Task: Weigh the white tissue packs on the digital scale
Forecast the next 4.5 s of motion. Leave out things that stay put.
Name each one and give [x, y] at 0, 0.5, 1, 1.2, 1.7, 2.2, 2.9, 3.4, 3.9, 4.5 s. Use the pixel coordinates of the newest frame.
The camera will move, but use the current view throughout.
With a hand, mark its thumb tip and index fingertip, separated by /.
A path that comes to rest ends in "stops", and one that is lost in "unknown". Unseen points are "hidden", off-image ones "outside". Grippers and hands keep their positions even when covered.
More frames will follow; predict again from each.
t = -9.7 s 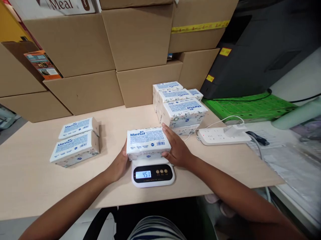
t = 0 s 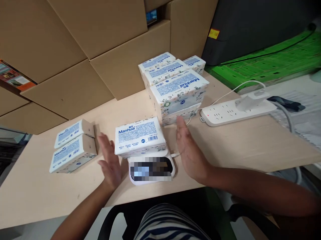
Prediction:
white Manhua tissue pack: [140, 138] [128, 175] [199, 124] [270, 74] [198, 38] [179, 50] [183, 55] stops
right hand: [178, 138]/[176, 115] [166, 202]/[169, 216] unknown

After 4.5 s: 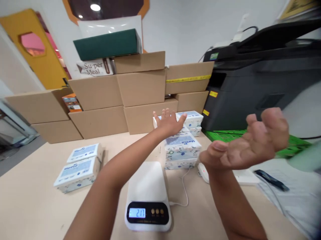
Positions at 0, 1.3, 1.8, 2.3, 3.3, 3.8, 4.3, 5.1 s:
white Manhua tissue pack: [78, 175] [78, 186] [97, 202] [86, 211] [147, 177] stops
white Manhua tissue pack: [85, 154] [82, 160] [103, 169] stops
left hand: [187, 113]/[174, 112] [54, 163]/[75, 153] [77, 170]/[95, 162] [48, 211]/[73, 188] [121, 176]/[130, 160] [124, 176]/[132, 161] [125, 175]/[132, 160] [129, 185]/[129, 161]

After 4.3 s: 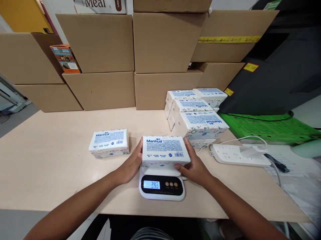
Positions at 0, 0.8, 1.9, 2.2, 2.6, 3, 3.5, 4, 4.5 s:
left hand: [139, 149]/[142, 134] [143, 159]/[140, 135] [155, 180]/[147, 169] [153, 172]/[154, 171] [154, 171]/[155, 167] [153, 169]/[156, 166] [154, 171]/[155, 165] [156, 173]/[160, 168] [165, 184]/[171, 178]
right hand: [173, 164]/[183, 136] [179, 169]/[187, 137] [190, 179]/[184, 183] [189, 173]/[180, 171] [186, 175]/[180, 176] [189, 176]/[181, 176] [189, 178]/[185, 182] [187, 176]/[184, 180] [188, 178]/[182, 180]

